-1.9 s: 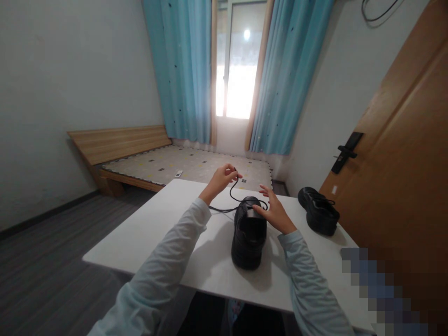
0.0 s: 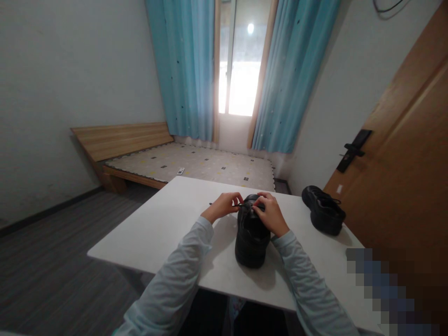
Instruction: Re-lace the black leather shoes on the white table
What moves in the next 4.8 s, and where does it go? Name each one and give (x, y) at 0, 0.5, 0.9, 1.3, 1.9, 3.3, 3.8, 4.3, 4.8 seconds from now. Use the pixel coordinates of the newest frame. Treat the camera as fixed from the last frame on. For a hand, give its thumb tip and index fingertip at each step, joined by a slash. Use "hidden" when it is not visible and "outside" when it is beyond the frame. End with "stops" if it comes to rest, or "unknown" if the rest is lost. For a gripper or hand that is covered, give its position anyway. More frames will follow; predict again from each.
black shoelace: (246, 206) (256, 200) (266, 198) (273, 198) (278, 202) (270, 210) stops
left hand: (238, 208)/(242, 205) (241, 194)/(242, 193) (249, 199)/(248, 194) (258, 207)/(258, 199) (249, 208)/(255, 202) (255, 209)/(266, 215) (254, 209)/(266, 216) (264, 211)/(263, 210) (266, 211)/(267, 211)
right hand: (254, 206)/(253, 207) (278, 189)/(278, 192) (306, 183)/(308, 185) (327, 184)/(328, 186) (340, 189)/(351, 190) (273, 207)/(276, 207) (267, 209)/(272, 209) (265, 207)/(269, 207) (267, 204)/(270, 207)

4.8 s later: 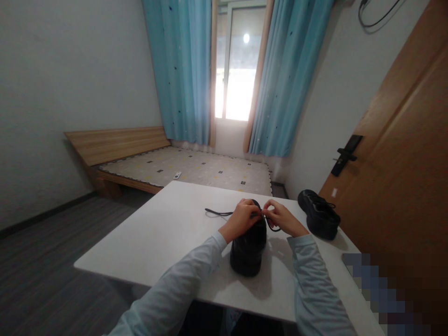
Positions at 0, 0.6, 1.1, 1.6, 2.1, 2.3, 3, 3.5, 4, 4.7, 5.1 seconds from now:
black shoelace: (263, 215) (252, 208) (247, 204) (237, 206) (241, 211) (242, 211) (245, 213) (248, 210) (249, 212) (247, 219) (244, 216)
left hand: (261, 217)/(262, 216) (245, 193)/(243, 197) (231, 185)/(229, 188) (233, 187)/(233, 189) (240, 214)/(240, 214) (240, 213)/(241, 212) (245, 217)/(242, 214) (244, 209)/(242, 211) (235, 206)/(234, 207) (228, 214)/(226, 211) (225, 209)/(224, 209)
right hand: (262, 210)/(265, 212) (261, 211)/(265, 214) (263, 210)/(265, 206) (253, 208)/(255, 213) (245, 218)/(246, 215) (247, 218)/(245, 216) (245, 217)/(245, 218) (256, 210)/(259, 215) (265, 207)/(268, 212) (262, 236)/(267, 235) (261, 224)/(263, 221)

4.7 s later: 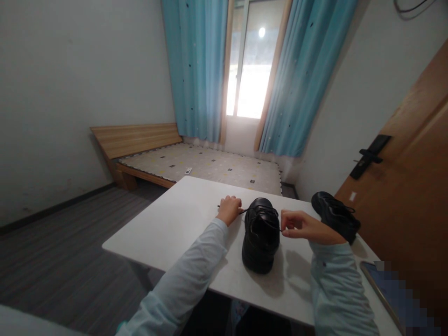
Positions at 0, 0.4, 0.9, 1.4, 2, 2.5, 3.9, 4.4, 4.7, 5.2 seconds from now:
black shoelace: (263, 217) (258, 213) (259, 207) (266, 205) (274, 202) (280, 204) (280, 208) stops
left hand: (242, 210)/(240, 207) (239, 206)/(238, 206) (253, 195)/(253, 196) (264, 201)/(263, 201) (272, 206)/(267, 207) (276, 211)/(273, 213) (275, 222)/(275, 222) (274, 222)/(274, 219) (274, 221)/(275, 215) (273, 213)/(273, 213)
right hand: (282, 234)/(286, 234) (281, 222)/(282, 220) (278, 201)/(275, 192) (271, 203)/(270, 195) (284, 197)/(285, 198) (284, 206)/(290, 206) (282, 212)/(288, 212) (280, 212)/(285, 212) (280, 213)/(283, 213) (281, 214)/(283, 218)

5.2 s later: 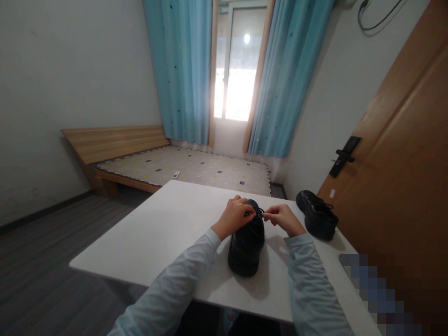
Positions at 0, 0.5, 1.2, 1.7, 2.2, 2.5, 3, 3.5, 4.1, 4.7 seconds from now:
black shoelace: (260, 213) (260, 213) (259, 212) (254, 205) (240, 202) (234, 204) (232, 203) (234, 209) (242, 211) (240, 214)
left hand: (255, 215)/(254, 215) (255, 215)/(255, 214) (256, 214)/(254, 214) (242, 191)/(241, 195) (220, 177)/(220, 184) (213, 175)/(213, 182) (221, 183)/(220, 186) (235, 205)/(235, 202) (241, 209)/(241, 210) (234, 213)/(236, 212)
right hand: (262, 215)/(264, 219) (264, 215)/(265, 221) (260, 213)/(264, 215) (269, 203)/(270, 203) (262, 211)/(264, 214) (260, 207)/(261, 209) (248, 207)/(250, 209) (246, 214)/(247, 213) stops

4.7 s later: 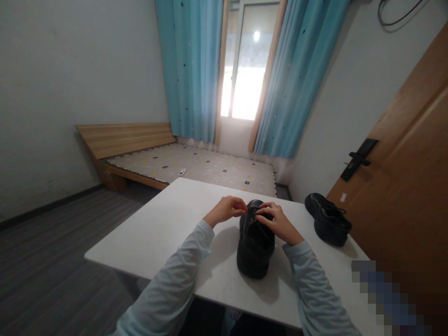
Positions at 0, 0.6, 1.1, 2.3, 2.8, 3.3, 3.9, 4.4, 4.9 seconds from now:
black shoelace: (251, 215) (254, 215) (255, 216) (269, 209) (273, 211) (273, 215) stops
left hand: (245, 214)/(247, 213) (251, 215)/(250, 214) (253, 216)/(250, 215) (262, 230)/(262, 207) (257, 228)/(258, 208) (257, 230)/(258, 208) (265, 223)/(267, 220) (269, 224)/(270, 219) (270, 222)/(269, 221)
right hand: (257, 216)/(255, 214) (260, 208)/(255, 214) (257, 216)/(256, 215) (287, 195)/(285, 199) (306, 193)/(305, 196) (285, 204)/(285, 206) (276, 218)/(274, 214) (272, 218)/(274, 213) (271, 221)/(274, 213)

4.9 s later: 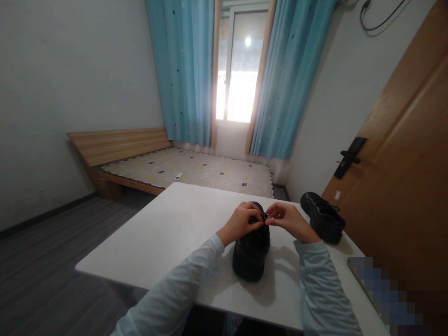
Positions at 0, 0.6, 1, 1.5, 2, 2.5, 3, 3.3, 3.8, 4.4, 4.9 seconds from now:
black shoelace: (264, 218) (259, 219) (258, 220) (255, 224) (255, 218) stops
left hand: (263, 224)/(263, 223) (256, 212)/(255, 214) (255, 220)/(254, 221) (250, 235)/(251, 235) (247, 205)/(245, 208) (253, 210)/(248, 211) (250, 209)/(248, 211) (247, 209)/(245, 212) (245, 211)/(242, 215) (246, 213)/(247, 213) (245, 213)/(250, 215)
right hand: (264, 223)/(267, 215) (264, 226)/(266, 211) (264, 225)/(265, 212) (262, 225)/(264, 214) (265, 209)/(267, 212) (260, 209)/(262, 214) (259, 210)/(262, 215) (261, 211)/(266, 215) (262, 214)/(267, 219) (263, 216)/(263, 216) (266, 216)/(262, 217)

